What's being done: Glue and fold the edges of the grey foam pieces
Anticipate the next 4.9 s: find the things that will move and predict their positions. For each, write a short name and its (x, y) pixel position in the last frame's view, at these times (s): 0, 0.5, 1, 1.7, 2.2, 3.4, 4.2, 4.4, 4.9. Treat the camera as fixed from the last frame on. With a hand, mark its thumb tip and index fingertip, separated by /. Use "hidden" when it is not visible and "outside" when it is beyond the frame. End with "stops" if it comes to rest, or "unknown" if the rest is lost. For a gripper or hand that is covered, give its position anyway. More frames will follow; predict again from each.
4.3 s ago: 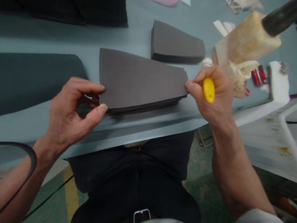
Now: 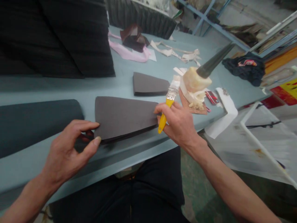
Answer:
yellow-handled glue brush: (168, 105) (160, 109) (157, 109) (158, 110) (159, 106) (145, 106) (147, 105) (148, 108) (152, 107)
grey foam piece: (125, 116) (125, 117) (132, 114) stops
left hand: (97, 136)/(98, 127) (94, 133)/(97, 126) (139, 122)/(140, 110) (135, 120)/(127, 101) (135, 120)/(125, 101) (136, 118)/(125, 104) (136, 120)/(121, 102) (135, 118)/(120, 102) (137, 118)/(121, 101)
right hand: (162, 114)/(155, 113) (160, 115)/(153, 116) (157, 115)/(152, 117) (157, 117)/(153, 118) (156, 110)/(153, 113) (138, 111)/(135, 103) (139, 111)/(137, 106) (139, 116)/(138, 109) (141, 117)/(142, 109)

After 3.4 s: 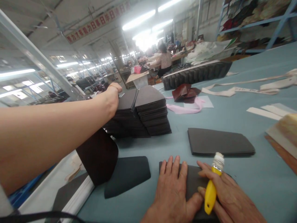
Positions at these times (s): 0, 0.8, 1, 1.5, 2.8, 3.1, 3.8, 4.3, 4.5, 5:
yellow-handled glue brush: (214, 181) (216, 179) (219, 181) (225, 178) (219, 176) (214, 173) outside outside outside (150, 172)
dark green-grey fabric piece: (128, 175) (128, 175) (128, 175) (128, 175) (128, 175) (128, 175) (128, 175) (131, 169) (130, 169) (128, 174)
left hand: (204, 194)/(186, 164) (203, 194)/(182, 161) (202, 192)/(181, 161) (206, 194)/(183, 162) (198, 185)/(181, 158) (191, 178)/(179, 156) (159, 156)/(153, 144) (140, 174)/(137, 168) (137, 172)/(137, 172) (125, 177)/(130, 172)
right hand: (206, 186)/(199, 173) (206, 185)/(202, 175) (207, 189)/(204, 177) (210, 189)/(209, 173) (205, 182)/(202, 170) (204, 181)/(201, 169) outside unknown

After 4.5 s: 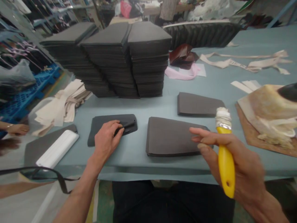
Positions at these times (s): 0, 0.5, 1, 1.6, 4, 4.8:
yellow-handled glue brush: (225, 149) (139, 123) (124, 116) (95, 108) hidden hidden
dark green-grey fabric piece: (115, 125) (111, 128) (102, 131) (78, 136) (165, 133) (150, 131)
left hand: (122, 128)/(122, 128) (110, 131)/(114, 128) (110, 133)/(113, 128) (83, 147)/(100, 142) (137, 115)/(144, 113) (125, 117)/(140, 114)
right hand: (196, 144)/(200, 144) (126, 131)/(128, 126) (112, 125)/(118, 119) (97, 118)/(86, 117) unknown

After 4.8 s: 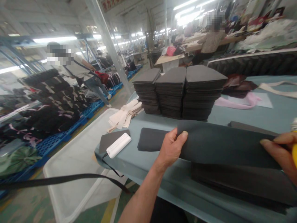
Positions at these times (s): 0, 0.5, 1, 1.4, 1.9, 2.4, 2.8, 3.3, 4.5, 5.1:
dark green-grey fabric piece: (225, 144) (230, 147) (239, 147) (235, 145) (239, 161) (238, 164) (236, 164) (233, 163) (232, 164) (220, 163)
left hand: (192, 130)/(195, 131) (194, 131)/(191, 136) (208, 130)/(189, 139) (207, 134)/(195, 137) (207, 142)/(198, 150) (209, 144)/(198, 150) (208, 147)/(198, 151) (209, 151)/(197, 151) (207, 149)/(196, 151) (191, 130)/(184, 141)

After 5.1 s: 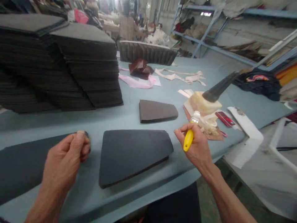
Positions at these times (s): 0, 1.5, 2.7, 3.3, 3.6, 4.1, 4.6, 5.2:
yellow-handled glue brush: (191, 132) (182, 100) (161, 105) (163, 110) (164, 111) (162, 110) (163, 111) (164, 111)
left hand: (87, 131)/(87, 147) (139, 107)/(141, 108) (137, 114)/(147, 113) stops
right hand: (175, 131)/(181, 133) (180, 91)/(170, 97) (155, 104)/(156, 110) (156, 110)/(159, 113) (156, 108)/(161, 113) (155, 105)/(160, 111) (155, 106)/(160, 113) (156, 107)/(161, 113)

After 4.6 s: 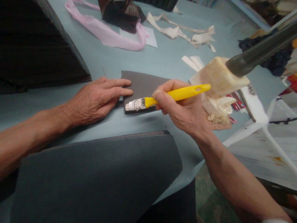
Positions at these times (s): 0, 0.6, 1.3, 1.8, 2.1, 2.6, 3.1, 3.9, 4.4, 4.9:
yellow-handled glue brush: (166, 97) (169, 98) (195, 95) (213, 89) (226, 86) (191, 56) (145, 48) (148, 44) (151, 48) (165, 54)
right hand: (150, 87)/(159, 100) (152, 88)/(160, 100) (183, 86)/(188, 98) (201, 81)/(203, 94) (209, 79)/(211, 89) (184, 34)/(184, 62) (128, 24)/(142, 54) (128, 28)/(141, 53) (132, 36)/(146, 56) (150, 48)/(158, 59)

